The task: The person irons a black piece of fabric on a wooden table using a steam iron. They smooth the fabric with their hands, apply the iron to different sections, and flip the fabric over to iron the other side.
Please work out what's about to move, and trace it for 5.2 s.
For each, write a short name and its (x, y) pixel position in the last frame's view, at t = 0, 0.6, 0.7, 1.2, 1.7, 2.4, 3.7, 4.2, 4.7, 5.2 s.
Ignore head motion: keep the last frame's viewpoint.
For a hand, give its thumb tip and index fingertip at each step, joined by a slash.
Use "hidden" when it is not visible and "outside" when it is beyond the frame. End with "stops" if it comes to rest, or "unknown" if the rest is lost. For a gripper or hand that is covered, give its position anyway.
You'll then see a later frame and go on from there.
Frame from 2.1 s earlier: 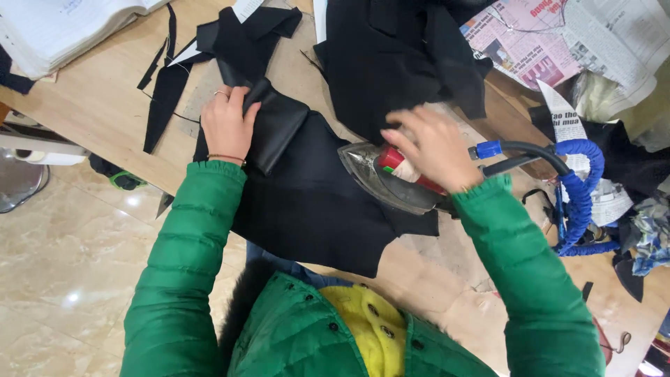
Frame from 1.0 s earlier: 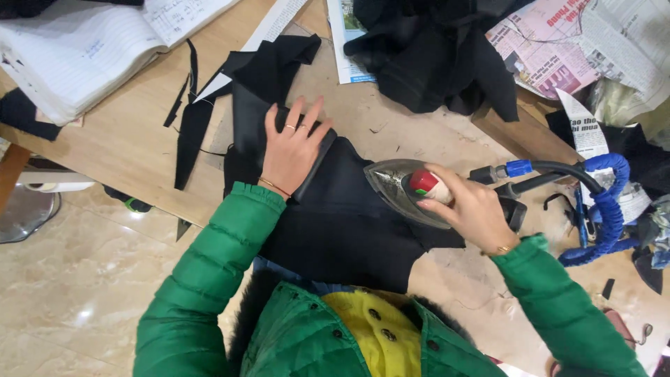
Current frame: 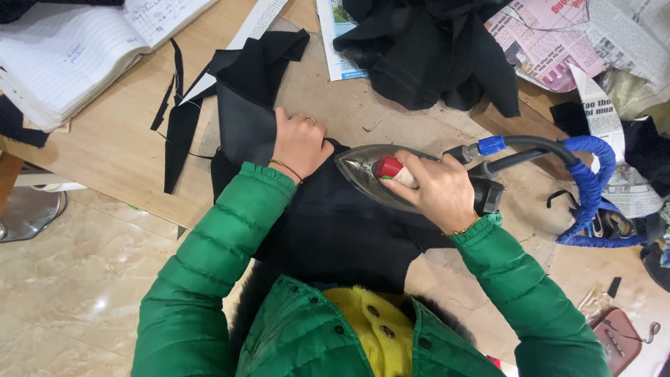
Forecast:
steam iron with red handle: (408, 179) (403, 170) (400, 167) (399, 166) (414, 187) (401, 164) (458, 224) (393, 175) (398, 175) (393, 165)
left hand: (321, 143)/(318, 137) (321, 138)/(318, 122) (323, 138)/(317, 121) (342, 193)/(336, 167) (338, 181)/(329, 163) (332, 183)/(327, 161) (352, 188)/(351, 153) (307, 173)/(296, 147) (302, 139)/(301, 126) (303, 137)/(304, 126)
right hand: (385, 182)/(399, 160) (374, 166)/(393, 147) (371, 161)/(391, 144) (370, 158)/(392, 145) (391, 189)/(411, 170) (374, 157)/(396, 143) (443, 227)/(459, 202) (365, 174)/(382, 154) (367, 171)/(392, 149) (363, 152)/(390, 141)

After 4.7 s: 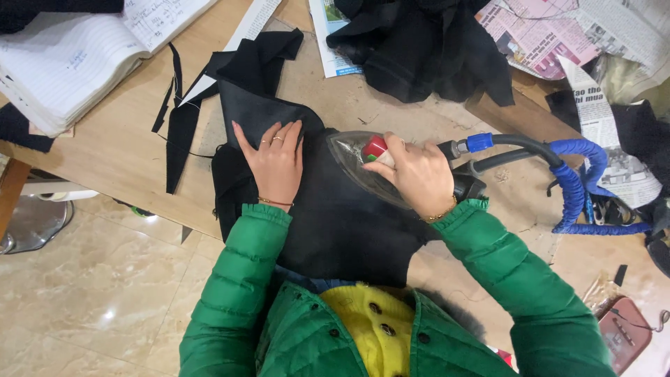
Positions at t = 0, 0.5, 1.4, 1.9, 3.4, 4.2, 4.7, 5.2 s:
steam iron with red handle: (398, 168) (392, 158) (474, 212) (494, 221) (434, 186) (392, 172) stops
left hand: (302, 136)/(300, 122) (303, 134)/(303, 122) (358, 195)/(348, 159) (392, 224)/(392, 187) (367, 203)/(354, 173) (299, 178)/(303, 162) (293, 135)/(301, 126) (293, 122)/(301, 113)
right hand: (367, 165)/(390, 141) (362, 146)/(388, 134) (457, 213)/(479, 197) (479, 211)/(506, 205) (406, 184)/(431, 168) (363, 172)/(386, 150) (357, 160)/(384, 147) (361, 154)/(390, 142)

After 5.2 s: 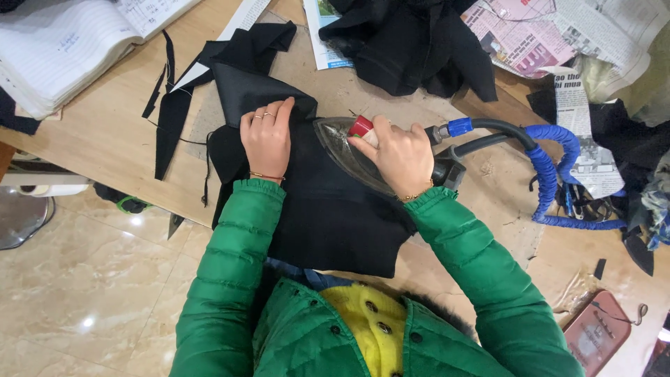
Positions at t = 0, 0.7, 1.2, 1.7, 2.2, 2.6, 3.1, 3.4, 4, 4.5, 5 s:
steam iron with red handle: (381, 154) (413, 178) (491, 224) (515, 233) (505, 212) (498, 210) (490, 209) (483, 201) (427, 172) (423, 173) (498, 223)
black fabric panel with glossy flap: (310, 195) (308, 196) (312, 189) (321, 186) stops
left hand: (286, 110)/(293, 100) (319, 152)/(307, 122) (396, 215)/(392, 182) (418, 215)/(415, 181) (403, 204)/(393, 174) (398, 224)/(394, 197) (394, 229)/(398, 205) (406, 245)/(415, 236) (389, 244)/(401, 239) (381, 241)/(391, 236) (401, 244)/(400, 227)
right hand: (352, 141)/(379, 130) (384, 163)/(408, 154) (465, 212)/(490, 203) (472, 214)/(495, 207) (455, 191)/(481, 188) (448, 190)/(473, 183) (444, 193)/(467, 182) (435, 186)/(459, 176) (378, 154)/(405, 143) (380, 153)/(404, 140) (458, 209)/(479, 199)

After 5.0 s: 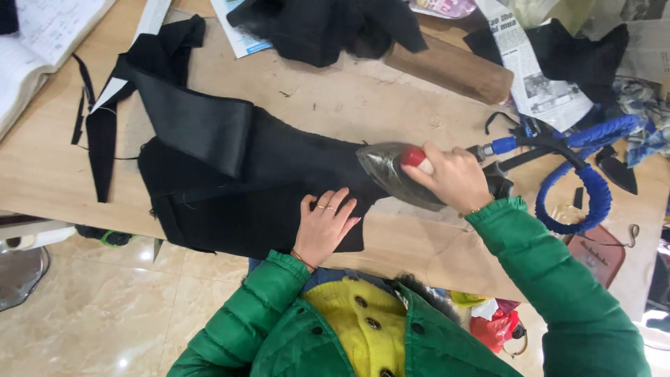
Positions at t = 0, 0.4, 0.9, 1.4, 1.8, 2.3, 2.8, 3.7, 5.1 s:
steam iron with red handle: (427, 173) (434, 184) (465, 225) (554, 282) (590, 279) stops
left hand: (358, 217)/(355, 202) (372, 201)/(354, 173) (396, 217)/(387, 183) (414, 227)/(417, 196) (418, 239)/(424, 209) (418, 238)/(426, 228) (397, 220)/(401, 204) (392, 206)/(398, 178) (379, 213)/(387, 193)
right hand: (406, 171)/(425, 155) (413, 192)/(433, 171) (461, 230)/(461, 210) (570, 288)/(565, 276) (616, 295)/(615, 281) (634, 311)/outside (630, 310)/outside (402, 168)/(414, 154) (401, 150)/(400, 144)

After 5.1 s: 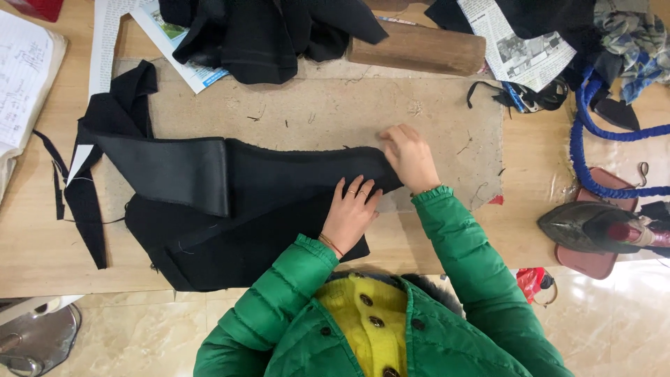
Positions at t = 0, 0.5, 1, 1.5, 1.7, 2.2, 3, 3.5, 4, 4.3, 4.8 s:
left hand: (376, 214)/(379, 192) (377, 213)/(379, 192) (374, 214)/(379, 192) (350, 200)/(345, 186) (302, 195)/(290, 180) (299, 195)/(281, 177) (296, 192)/(278, 170) (311, 191)/(290, 165) (335, 191)/(320, 160) (332, 190)/(321, 159) (329, 191)/(316, 158)
right hand: (383, 146)/(381, 141) (364, 153)/(369, 153) (468, 119)/(465, 119) (336, 164)/(350, 124) (282, 163)/(290, 121) (327, 150)/(325, 131) (276, 149)/(285, 150) (522, 108)/(519, 107) (416, 150)/(419, 128) (380, 191)/(390, 156) (392, 191)/(398, 157)

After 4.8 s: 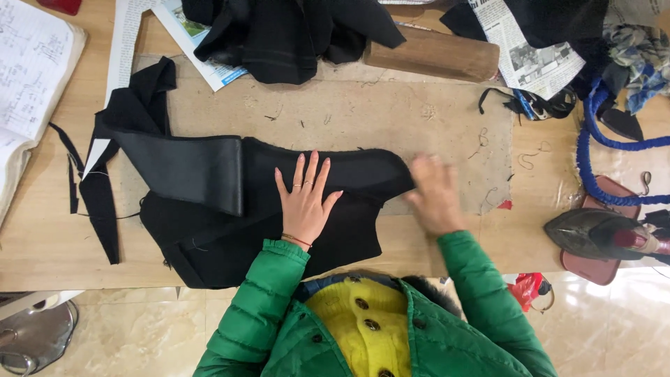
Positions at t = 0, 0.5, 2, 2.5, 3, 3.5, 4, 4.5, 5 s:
black fabric panel with glossy flap: (262, 210) (262, 210) (262, 210) (262, 213) (262, 216) (262, 210) (260, 210) (206, 199) (196, 203)
black garment with pocket flap: (291, 35) (291, 35) (291, 35) (291, 35) (289, 22) (376, 85) (336, 87) (334, 85) (328, 105)
left hand: (341, 191)/(330, 159) (335, 188)/(318, 156) (367, 211)/(360, 174) (306, 174)/(281, 145) (306, 181)/(276, 154) (325, 196)/(323, 195) (324, 195)/(317, 193) (189, 198)/(176, 202) (282, 137)/(275, 132)
right hand: (403, 194)/(410, 159) (399, 176)/(420, 145) (398, 209)/(402, 174) (387, 130)/(391, 99) (316, 49)/(319, 41) (537, 133)/(546, 114) (475, 156)/(491, 140) (448, 154)/(458, 135) (436, 238)/(433, 234)

